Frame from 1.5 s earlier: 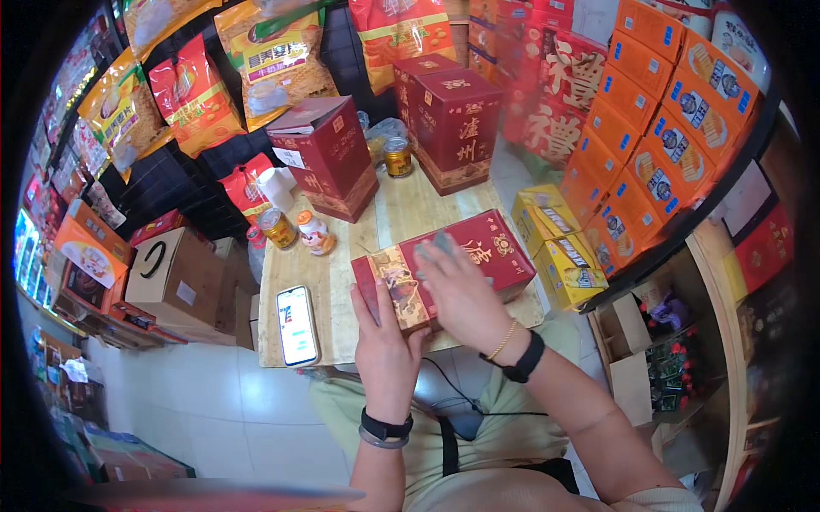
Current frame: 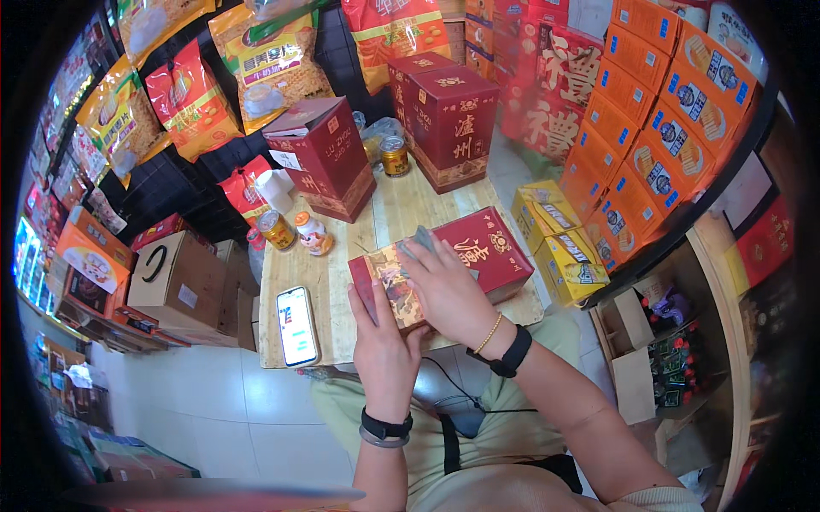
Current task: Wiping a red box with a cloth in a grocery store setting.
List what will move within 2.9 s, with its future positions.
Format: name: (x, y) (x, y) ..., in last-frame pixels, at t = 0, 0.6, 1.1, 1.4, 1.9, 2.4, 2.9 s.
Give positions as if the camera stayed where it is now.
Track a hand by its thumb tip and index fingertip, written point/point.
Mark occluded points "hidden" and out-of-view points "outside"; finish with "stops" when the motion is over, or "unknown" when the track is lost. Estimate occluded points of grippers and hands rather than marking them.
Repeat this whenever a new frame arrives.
grey cloth: (422, 247) (417, 280) (500, 244) (480, 225) (401, 269) (456, 261) (485, 249)
right hand: (415, 282)/(403, 252) (417, 320)/(406, 293) (489, 273)/(487, 243) (460, 250)/(464, 221) (399, 303)/(385, 275) (452, 296)/(439, 269) (489, 276)/(472, 244)

